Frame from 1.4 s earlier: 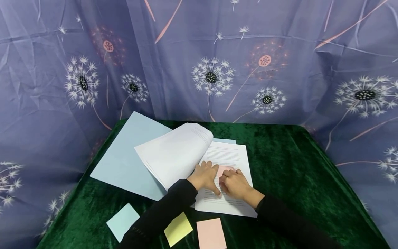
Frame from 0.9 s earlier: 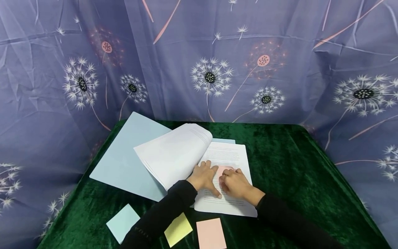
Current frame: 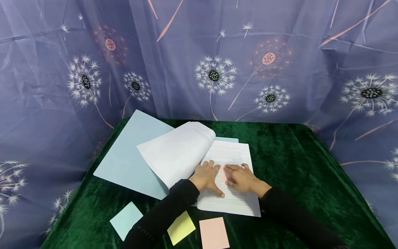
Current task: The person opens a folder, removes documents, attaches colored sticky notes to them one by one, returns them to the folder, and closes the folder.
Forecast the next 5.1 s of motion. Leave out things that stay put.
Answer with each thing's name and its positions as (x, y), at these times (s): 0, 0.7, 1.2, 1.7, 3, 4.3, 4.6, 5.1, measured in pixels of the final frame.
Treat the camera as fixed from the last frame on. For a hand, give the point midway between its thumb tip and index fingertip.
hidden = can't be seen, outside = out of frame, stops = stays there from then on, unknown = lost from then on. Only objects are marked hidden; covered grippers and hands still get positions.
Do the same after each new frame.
left hand: (223, 181) (224, 181) (224, 180) (224, 180) (224, 180) (225, 182) (232, 189) (235, 205)
right hand: (228, 175) (240, 175) (226, 177) (225, 177) (243, 180) (274, 182) stops

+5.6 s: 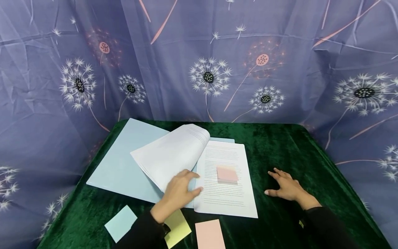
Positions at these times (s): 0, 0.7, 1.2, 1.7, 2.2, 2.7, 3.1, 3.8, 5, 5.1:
stack of printed documents: (213, 169) (211, 169) (211, 169) (211, 169) (211, 169) (211, 169) (212, 168) (223, 175) stops
left hand: (203, 183) (154, 165) (150, 168) (151, 169) (152, 167) (152, 162) (162, 158) (202, 175) (228, 207) (226, 206)

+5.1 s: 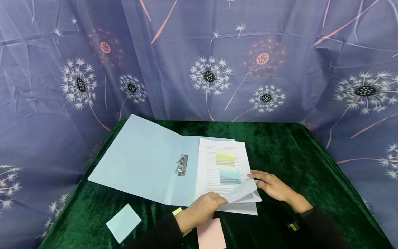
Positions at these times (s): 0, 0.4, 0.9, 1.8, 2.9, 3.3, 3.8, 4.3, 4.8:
stack of printed documents: (226, 175) (225, 174) (224, 174) (223, 174) (223, 174) (223, 174) (223, 174) (221, 173) (218, 173)
left hand: (227, 205) (221, 203) (215, 210) (191, 165) (180, 152) (182, 148) stops
right hand: (255, 178) (252, 189) (252, 197) (252, 197) unknown

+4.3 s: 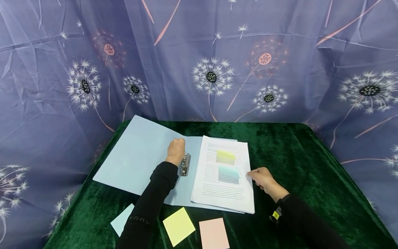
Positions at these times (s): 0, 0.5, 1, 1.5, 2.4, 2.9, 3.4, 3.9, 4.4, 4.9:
stack of printed documents: (223, 174) (220, 174) (217, 174) (217, 173) (215, 166) (216, 168) (212, 169) stops
right hand: (251, 174) (250, 174) (245, 173) (245, 172) (240, 163) (240, 165) (236, 165) (237, 162) (242, 184) (242, 196)

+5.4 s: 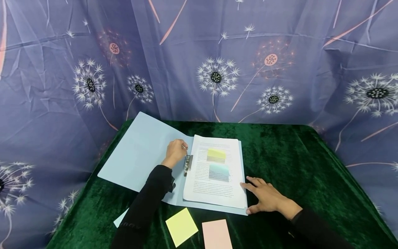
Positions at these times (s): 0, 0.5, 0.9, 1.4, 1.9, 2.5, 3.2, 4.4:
left hand: (188, 149) (191, 157) (189, 162) (189, 168) (188, 172) (187, 174) (191, 175) (191, 178)

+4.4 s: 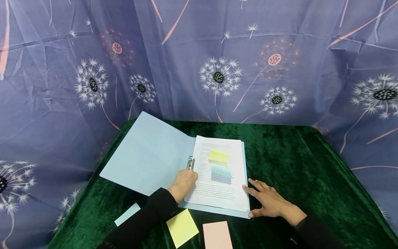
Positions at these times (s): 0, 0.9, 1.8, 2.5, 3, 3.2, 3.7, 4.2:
light blue folder: (175, 164) (175, 164) (175, 164) (175, 164) (176, 164) (177, 163) (187, 163) (192, 162)
left hand: (192, 179) (190, 176) (119, 147) (111, 166) (113, 164) (116, 160) (141, 154) (169, 159)

